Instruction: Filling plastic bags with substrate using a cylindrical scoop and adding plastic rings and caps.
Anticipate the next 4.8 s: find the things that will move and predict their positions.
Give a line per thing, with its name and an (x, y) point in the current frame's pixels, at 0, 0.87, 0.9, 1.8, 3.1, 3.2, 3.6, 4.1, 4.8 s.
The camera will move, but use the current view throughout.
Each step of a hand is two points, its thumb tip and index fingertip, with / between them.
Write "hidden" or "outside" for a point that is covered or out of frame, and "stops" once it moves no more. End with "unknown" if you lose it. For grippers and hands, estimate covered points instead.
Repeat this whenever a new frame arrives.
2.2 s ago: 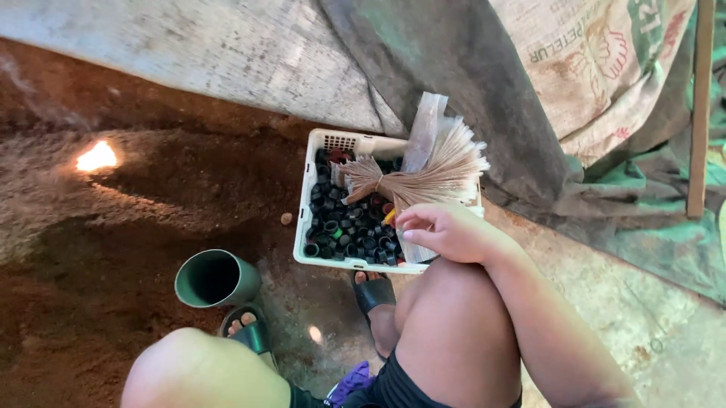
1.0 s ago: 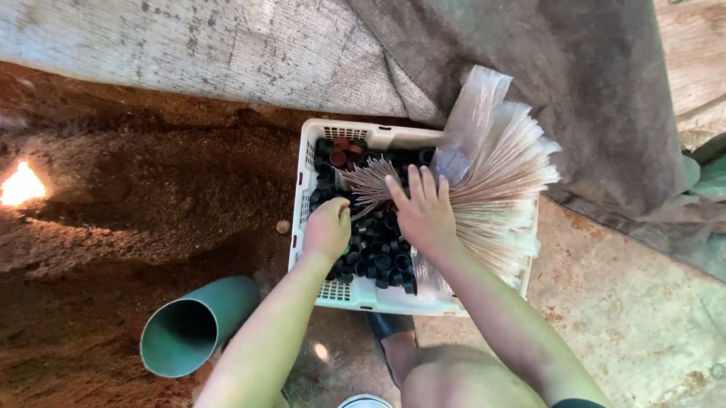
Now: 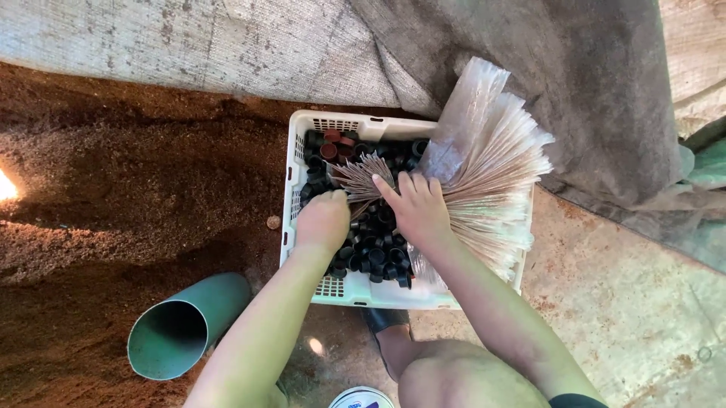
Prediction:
single clear plastic bag: (358, 199) (349, 193) (349, 193) (289, 240) (335, 261) (332, 264) (334, 298) (282, 294) outside
tied bundle of plastic bags: (463, 185) (463, 185) (463, 185) (426, 218) (397, 187) stops
left hand: (341, 203)/(338, 209) (315, 197)/(312, 196) (321, 192)/(318, 190) (271, 236)/(270, 223) (336, 277)/(325, 275) (333, 269)/(322, 277) (348, 312)/(336, 289) (240, 376)/(242, 359) outside
right hand: (400, 193)/(373, 171) (402, 197)/(380, 168) (402, 197)/(381, 168) (359, 221)/(350, 222) (329, 274)/(343, 263) (336, 264)/(340, 247) (350, 294)/(356, 252) (329, 287)/(388, 266) (94, 366)/(106, 353)

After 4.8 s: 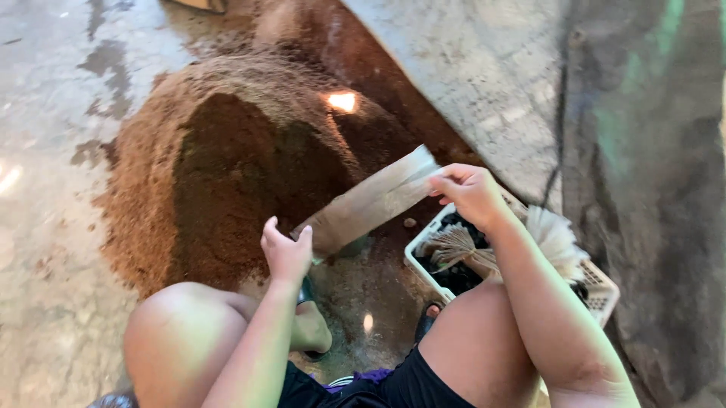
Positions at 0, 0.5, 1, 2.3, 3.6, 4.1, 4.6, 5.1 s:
grey-green cylindrical scoop: (361, 226) (361, 226) (361, 226) (361, 226) (340, 213) (304, 217) (258, 241) (285, 268)
single clear plastic bag: (369, 203) (316, 240) (290, 254) (226, 270) (277, 189) (264, 175) (193, 201) (177, 219)
left hand: (312, 231)/(275, 221) (310, 224)/(308, 210) (283, 244)/(276, 246) (223, 272)/(198, 266) (286, 202)/(263, 190) (259, 183)/(237, 176) (199, 206)/(166, 194) (218, 246)/(178, 227)
right hand: (430, 182)/(432, 183) (342, 213)/(331, 206) (317, 226)/(304, 231) (244, 264)/(207, 249) (324, 235)/(341, 186) (295, 235)/(314, 170) (248, 276)/(268, 191) (260, 280)/(277, 208)

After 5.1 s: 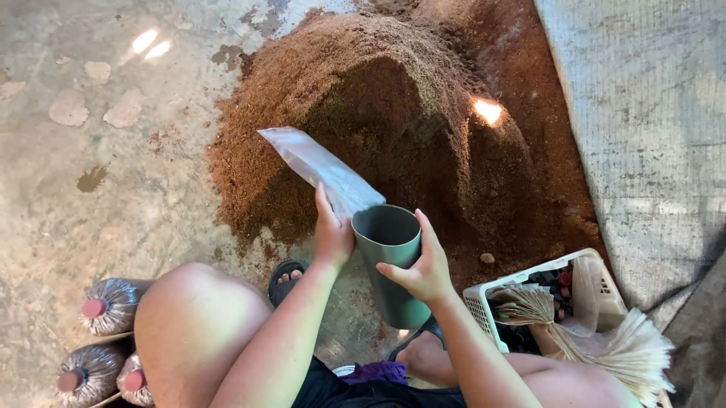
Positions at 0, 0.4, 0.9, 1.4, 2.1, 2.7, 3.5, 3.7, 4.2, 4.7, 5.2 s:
single clear plastic bag: (323, 171) (324, 195) (343, 207) (358, 179) (371, 171) (375, 169) (374, 165) (370, 164) (377, 164) (397, 168) (393, 175)
left hand: (346, 215)/(318, 178) (352, 239)/(339, 202) (395, 238)/(362, 198) (404, 227)/(370, 180) (377, 210)/(377, 196) (376, 208)/(377, 207) (389, 208)/(352, 190) (397, 207)/(358, 187) (417, 246)/(374, 200) (417, 257)/(372, 201) (406, 253)/(360, 201)
right hand: (377, 270)/(420, 209) (376, 262)/(418, 219) (380, 256)/(414, 213) (394, 244)/(414, 198) (393, 237)/(423, 196) (383, 236)/(418, 198) (380, 230)/(420, 200) (377, 232)/(416, 202) (408, 214)/(433, 192) (395, 210)/(446, 182) (381, 226)/(433, 189)

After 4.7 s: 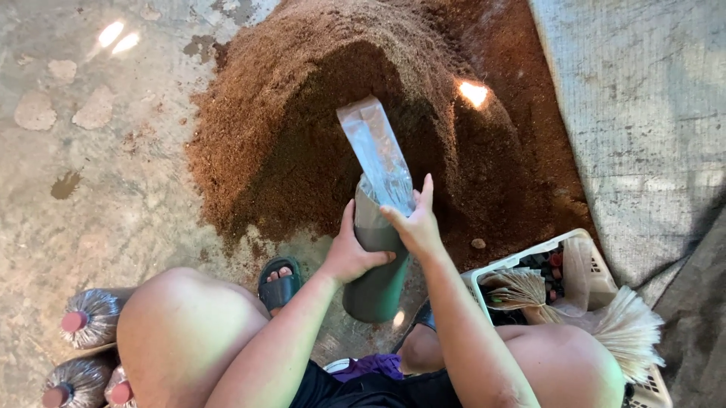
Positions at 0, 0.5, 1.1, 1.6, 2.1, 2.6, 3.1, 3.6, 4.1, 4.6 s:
grey-green cylindrical scoop: (377, 256) (374, 259) (356, 268) (346, 284) (321, 272) (328, 212) (370, 244) (367, 247) (357, 220) (353, 221)
single clear plastic bag: (378, 162) (374, 169) (382, 178) (412, 212) (408, 244) (389, 282) (373, 313) (372, 323) (367, 300) (365, 295)
left hand: (401, 251)/(355, 196) (391, 248)/(343, 197) (375, 275)/(351, 210) (368, 291)/(357, 232) (340, 302)/(348, 234) (349, 232)/(373, 214) (375, 265)/(350, 273) (382, 278)/(352, 280) (376, 254)/(355, 257) (373, 250)/(352, 255)
right hand: (378, 205)/(429, 173) (364, 221)/(416, 181) (392, 213)/(391, 209) (437, 203)/(437, 206) (359, 280)/(376, 223) (348, 281)/(372, 222) (365, 271)/(380, 273) (367, 269)/(376, 277) (352, 238)/(372, 242) (346, 228)/(366, 234)

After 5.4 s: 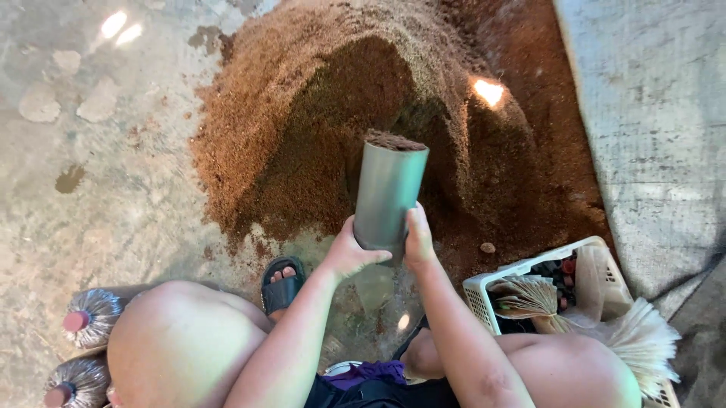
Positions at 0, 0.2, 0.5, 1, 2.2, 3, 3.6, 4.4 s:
grey-green cylindrical scoop: (389, 195) (404, 201) (418, 210) (406, 202) (362, 252) (351, 211) (353, 209) (387, 193)
single clear plastic bag: (374, 283) hidden hidden hidden (372, 306) (360, 292) (359, 289) (377, 283)
left hand: (397, 253)/(367, 217) (405, 268)/(373, 212) (410, 280)/(371, 211) (413, 274)/(364, 210) (372, 275)/(350, 293) (376, 236)/(349, 243) (373, 241)/(351, 240) (398, 252)/(371, 211)
right hand: (410, 204)/(404, 195) (447, 199)/(415, 188) (462, 200)/(424, 186) (466, 204)/(420, 189) (370, 262)/(380, 277) (353, 224)/(367, 228) (349, 220)/(372, 220) (401, 210)/(411, 193)

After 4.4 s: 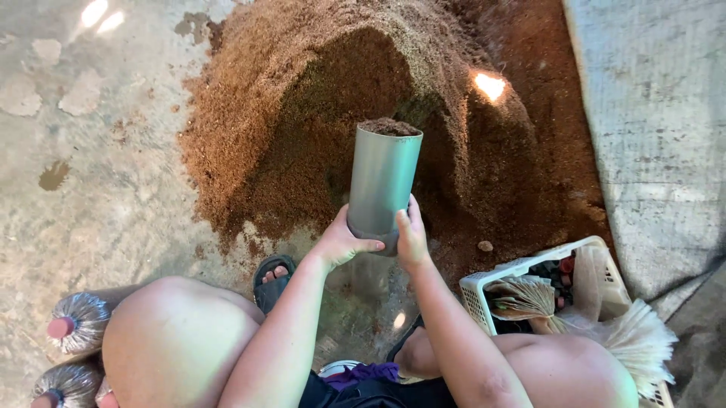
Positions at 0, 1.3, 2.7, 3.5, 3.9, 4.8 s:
grey-green cylindrical scoop: (382, 187) (384, 213) (377, 255) (376, 219) (364, 205) (374, 185)
single clear plastic bag: (372, 278) hidden (372, 318) (375, 297) (367, 286) (368, 272)
left hand: (393, 247)/(366, 205) (381, 278)/(339, 207) (383, 273)/(358, 283) (378, 237)/(351, 243) (371, 220)/(344, 227) (388, 222)/(346, 202)
right hand: (396, 204)/(406, 187) (416, 217)/(400, 208) (373, 274)/(389, 277) (372, 235)/(392, 233) (366, 223)/(379, 218) (376, 210)/(394, 195)

